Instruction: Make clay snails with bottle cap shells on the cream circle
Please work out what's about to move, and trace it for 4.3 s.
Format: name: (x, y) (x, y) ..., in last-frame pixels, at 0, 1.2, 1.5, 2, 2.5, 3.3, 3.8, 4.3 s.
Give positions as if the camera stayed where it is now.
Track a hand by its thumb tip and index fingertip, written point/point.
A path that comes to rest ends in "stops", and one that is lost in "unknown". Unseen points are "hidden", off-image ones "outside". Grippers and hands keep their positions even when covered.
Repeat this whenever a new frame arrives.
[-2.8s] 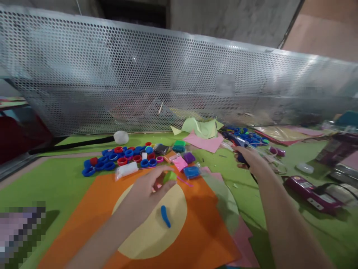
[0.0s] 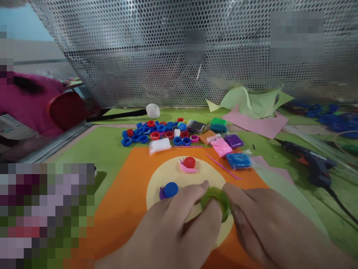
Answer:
green bottle cap: (215, 204) (222, 220) (211, 198) (213, 194) (218, 200) (215, 213) (220, 233) (222, 221)
left hand: (207, 214)/(216, 207) (220, 220)/(210, 223) (204, 204)/(200, 215) (204, 205)/(212, 204) (205, 214)/(213, 210) (215, 218)/(215, 234) (225, 249)/(220, 246) (231, 237)/(218, 236)
right hand: (237, 204)/(228, 216) (240, 206)/(244, 228) (225, 215)/(241, 232) (236, 208)/(235, 227) (234, 211)/(246, 237) (244, 213)/(252, 243) (235, 225)/(240, 256) (238, 212)/(245, 234)

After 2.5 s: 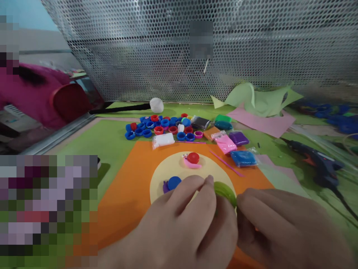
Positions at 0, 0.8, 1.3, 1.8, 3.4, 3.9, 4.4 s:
green bottle cap: (225, 194) (222, 207) (226, 226) (229, 214) (228, 221) (223, 201) (223, 198)
left hand: (214, 207)/(219, 204) (223, 211)/(221, 227) (232, 242)/(226, 239) (239, 231)/(225, 229) (240, 246)/(221, 232) (223, 206)/(218, 214) (218, 225)/(227, 214)
right hand: (241, 206)/(252, 232) (252, 208)/(258, 238) (242, 220)/(246, 249) (245, 207)/(252, 229) (264, 222)/(272, 241) (239, 209)/(241, 222) unknown

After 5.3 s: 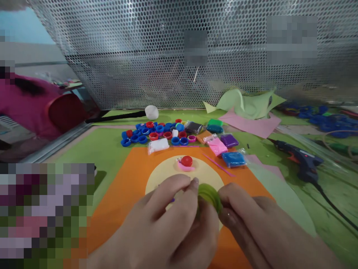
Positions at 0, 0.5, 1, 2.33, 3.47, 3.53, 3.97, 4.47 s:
green bottle cap: (210, 199) (213, 199) (214, 208) (212, 230) (224, 251) (224, 251) (222, 212) (215, 192)
left hand: (199, 208)/(207, 206) (202, 213)/(209, 203) (202, 208)/(202, 231) (221, 231)/(212, 241) (232, 266)/(213, 255) (226, 256)/(208, 248) (218, 221)/(221, 211) (197, 196)/(206, 183)
right hand: (224, 206)/(228, 223) (234, 217)/(247, 242) (230, 211)/(229, 216) unknown

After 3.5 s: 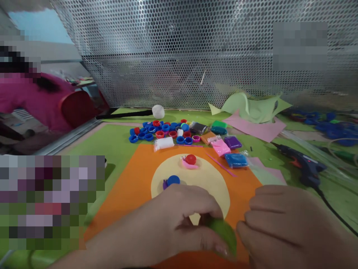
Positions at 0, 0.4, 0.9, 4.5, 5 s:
green bottle cap: (224, 235) (224, 200) (218, 184) (215, 210) (215, 211)
left hand: (225, 238)/(210, 231) (220, 208)/(223, 200) (201, 187)/(210, 177) (194, 216)/(199, 223) (200, 214)/(198, 221)
right hand: (243, 225)/(259, 247) (223, 210)/(215, 177) (225, 192)/(215, 176) unknown

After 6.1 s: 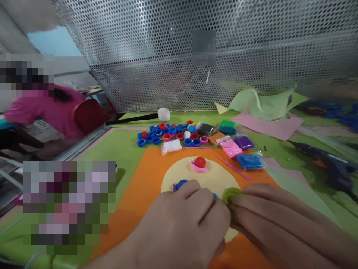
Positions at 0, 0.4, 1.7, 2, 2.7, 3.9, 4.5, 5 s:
green bottle cap: (230, 202) (231, 205) (224, 200) (226, 202) (229, 207) (234, 217) (230, 202) (247, 163)
left hand: (212, 212)/(212, 228) (207, 206)/(207, 226) (198, 211)/(206, 223) (197, 206)/(203, 216) (206, 211)/(204, 223) (237, 228)/(212, 231) (207, 205)/(208, 222) unknown
right hand: (268, 221)/(235, 226) (261, 224)/(229, 224) (247, 213)/(238, 234) unknown

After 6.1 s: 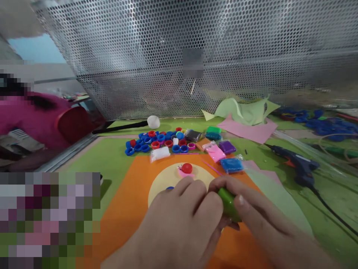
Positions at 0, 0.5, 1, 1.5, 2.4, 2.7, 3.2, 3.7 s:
green bottle cap: (229, 204) (225, 199) (224, 197) (221, 210) (235, 227) (233, 229) (229, 223) (226, 218)
left hand: (223, 209)/(212, 219) (200, 211)/(210, 218) (195, 224)/(216, 219) (187, 197)/(191, 214) (198, 220)/(204, 247) (199, 228)/(201, 248) (198, 227)/(201, 241) (210, 216)/(198, 229)
right hand: (231, 191)/(209, 190) (225, 199)/(216, 198) (223, 201)/(218, 203) (224, 202)/(219, 216) unknown

